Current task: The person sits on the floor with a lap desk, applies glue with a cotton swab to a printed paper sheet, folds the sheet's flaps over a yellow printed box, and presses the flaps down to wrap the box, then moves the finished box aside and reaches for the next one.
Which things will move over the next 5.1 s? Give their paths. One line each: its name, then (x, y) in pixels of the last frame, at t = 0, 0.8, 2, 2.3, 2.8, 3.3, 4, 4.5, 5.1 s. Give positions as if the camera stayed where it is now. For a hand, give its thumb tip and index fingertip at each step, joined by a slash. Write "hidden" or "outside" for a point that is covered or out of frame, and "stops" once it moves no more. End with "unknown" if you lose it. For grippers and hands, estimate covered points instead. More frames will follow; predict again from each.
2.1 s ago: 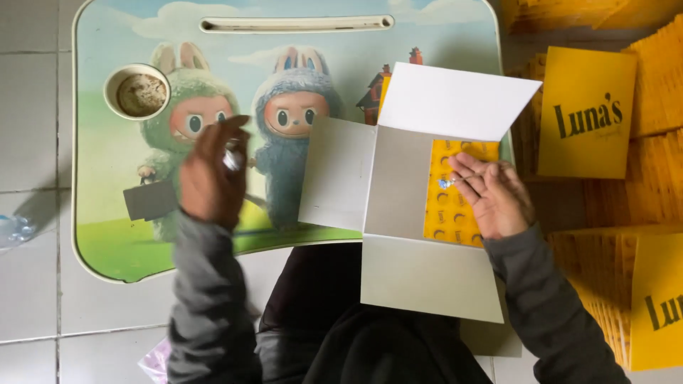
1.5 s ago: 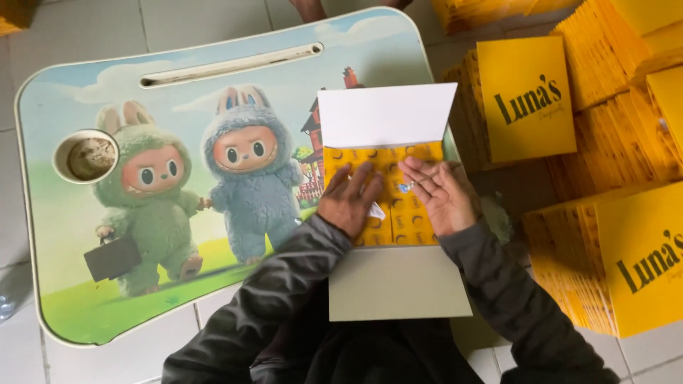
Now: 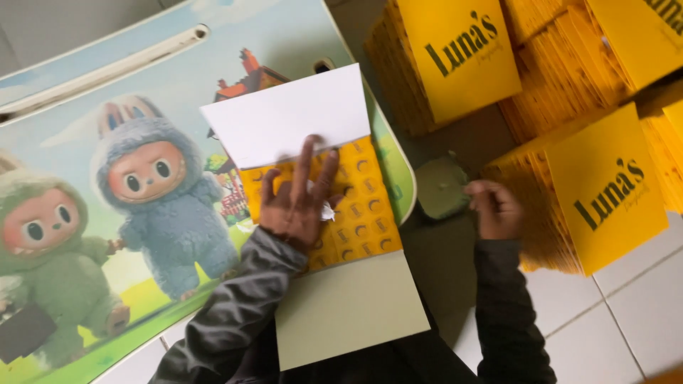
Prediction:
cotton glue swab: (461, 208) (364, 60) (354, 58) (299, 68) (307, 70) (316, 71) (235, 101) (238, 106) (242, 135)
crumpled white tissue: (327, 212) (334, 207) (338, 205) stops
left hand: (341, 190)/(332, 149) (340, 192)/(338, 150) (339, 190)/(340, 149) (338, 188)/(340, 149) (340, 188)/(339, 149) (335, 188)/(339, 149) (333, 193)/(340, 151) (337, 191)/(337, 160) (330, 185)/(326, 175)
right hand: (476, 188)/(475, 187) (388, 42)/(387, 45) (373, 42)/(368, 44) (312, 44)/(309, 49) (315, 45)/(313, 48) (328, 53)/(320, 49) (250, 95)/(237, 92) (254, 108)/(238, 110) (259, 145)/(241, 145)

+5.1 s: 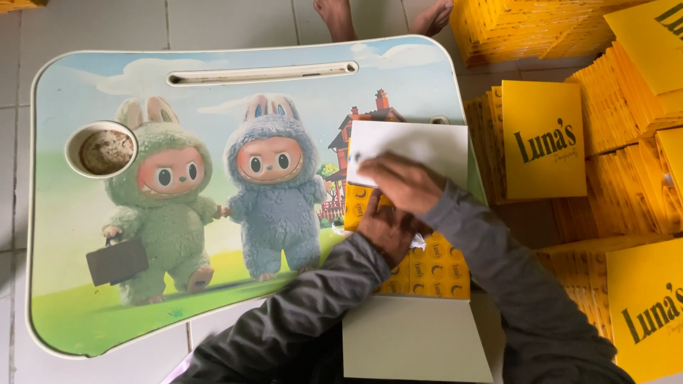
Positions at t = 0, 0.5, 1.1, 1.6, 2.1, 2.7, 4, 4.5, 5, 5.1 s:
yellow Luna's paper box: (408, 242) (406, 244) (414, 243) (405, 222) (413, 221) (413, 189) (392, 192) stops
cotton glue swab: (363, 161) (470, 223) (459, 249) (481, 256) (481, 206) (506, 259) (485, 297) (473, 286) (474, 258) (477, 275)
crumpled white tissue: (417, 242) (417, 245) (441, 101) (414, 259) (418, 264) (414, 242) stops
left hand: (412, 223)/(409, 213) (419, 223)/(422, 200) (468, 119)/(420, 130) (419, 249)/(432, 213) (434, 276)/(440, 216) (430, 232)/(445, 199) (431, 266)/(445, 204) stops
right hand: (372, 173)/(359, 168) (514, 215)/(500, 210) (494, 238)/(480, 244) (514, 228)/(504, 234) (521, 186)/(504, 192) (517, 264)/(520, 259) (524, 296)/(515, 290) (497, 288)/(494, 283) (499, 265)/(491, 262) (503, 279)/(494, 273)

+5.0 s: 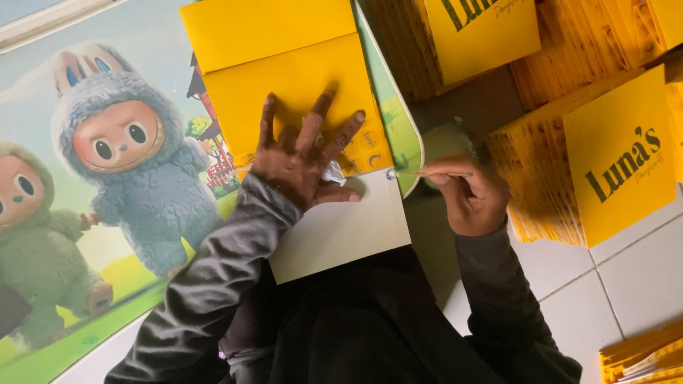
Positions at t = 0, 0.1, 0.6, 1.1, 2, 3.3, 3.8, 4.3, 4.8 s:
yellow Luna's paper box: (293, 114) (293, 114) (292, 113) (292, 109) (267, 88) (267, 77) (265, 78) (267, 73) (262, 73)
cotton glue swab: (406, 174) (410, 193) (401, 174) (385, 252) (417, 192) (446, 169) (453, 181) (469, 178) (415, 190)
crumpled white tissue: (333, 173) (332, 173) (332, 172) (333, 169) (330, 139) (326, 128) stops
left hand: (359, 197)/(362, 115) (358, 197)/(362, 114) (358, 196)/(361, 114) (364, 198)/(359, 111) (361, 156)/(333, 72) (364, 142)/(325, 61) stops
right hand: (434, 178)/(426, 175) (440, 193)/(430, 188) (433, 185)/(423, 178) (408, 267)/(404, 270) (435, 221)/(423, 219) (456, 171)/(458, 169) (467, 181)/(467, 179) (488, 189)/(485, 182) (439, 205)/(439, 200)

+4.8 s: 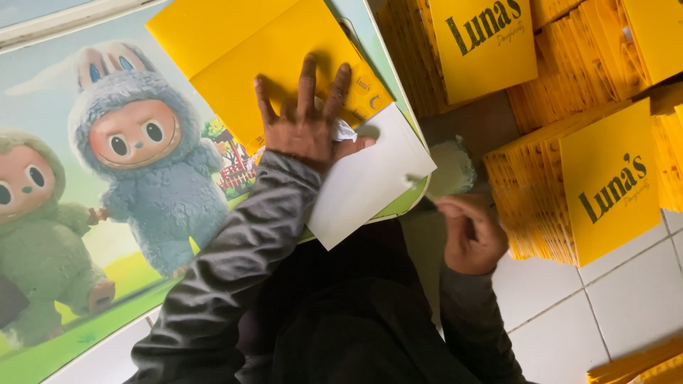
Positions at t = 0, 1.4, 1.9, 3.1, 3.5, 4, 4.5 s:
yellow Luna's paper box: (286, 73) (279, 77) (303, 92) (313, 85) (316, 85) (298, 79) (314, 81)
cotton glue swab: (424, 191) (373, 226) (310, 222) (395, 247) (484, 185) hidden hidden
crumpled white tissue: (344, 131) (342, 131) (322, 110) (313, 55) (327, 149) (331, 159) (309, 193)
left hand: (375, 144)/(347, 67) (371, 144)/(345, 66) (342, 114)/(337, 84) (351, 77)/(321, 83) (324, 128)/(345, 98) (352, 155)/(341, 113) (265, 117)/(301, 74)
right hand: (445, 206)/(446, 200) (398, 248)/(388, 240) (333, 233)/(321, 229) (427, 227)/(409, 226) (518, 196)/(513, 191) (429, 224)/(439, 210) (314, 173)/(296, 160)

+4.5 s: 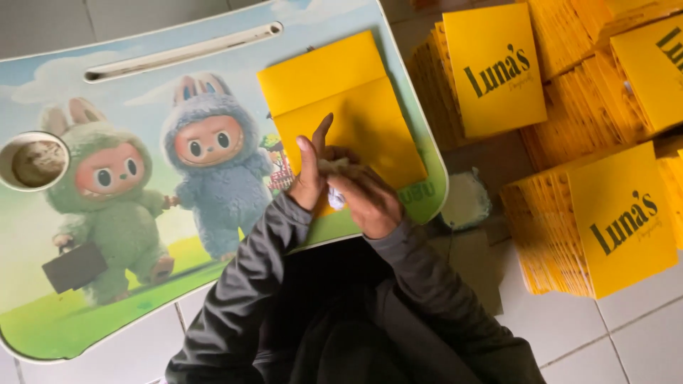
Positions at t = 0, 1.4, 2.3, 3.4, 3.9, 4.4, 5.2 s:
yellow Luna's paper box: (341, 119) (341, 120) (336, 126) (359, 128) (379, 109) (575, 35) (498, 86)
crumpled white tissue: (336, 197) (343, 139) (404, 161) (433, 177) (468, 171) (618, 121) (520, 144)
left hand: (305, 142)/(331, 117) (380, 214)/(391, 186) (387, 216)/(395, 184) (347, 179)/(334, 140) (332, 148)/(316, 131) (495, 58)/(512, 51) (468, 81)/(434, 76)
right hand: (340, 182)/(327, 172) (370, 144)/(344, 150) (418, 178)/(398, 164) (419, 176)/(429, 156) (459, 174)/(467, 148) (602, 116)/(597, 101) (505, 127)/(514, 134)

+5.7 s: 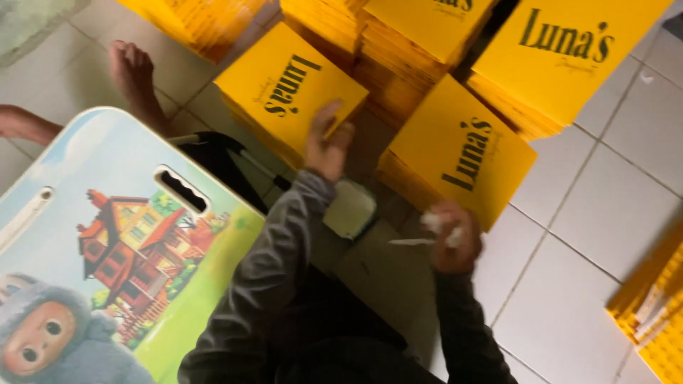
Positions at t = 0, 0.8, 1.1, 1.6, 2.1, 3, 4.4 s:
crumpled white tissue: (440, 226) (510, 274) (289, 326) (294, 252) (301, 312) hidden (645, 262)
yellow Luna's paper box: (462, 153) (469, 155) (166, 275) (166, 260) (190, 284) (194, 284) (210, 298)
left hand: (347, 120)/(336, 97) (329, 183)/(315, 152) (16, 323)/outside (123, 297)/(126, 270) (106, 244)/(106, 254) (92, 309)/(106, 273) (149, 326)/(136, 299)
right hand: (448, 215)/(444, 206) (489, 251)/(520, 232) (263, 320)/(243, 316) (266, 259)/(256, 243) (284, 317)/(264, 309) (305, 312)/(305, 231) (586, 213)/(579, 208)

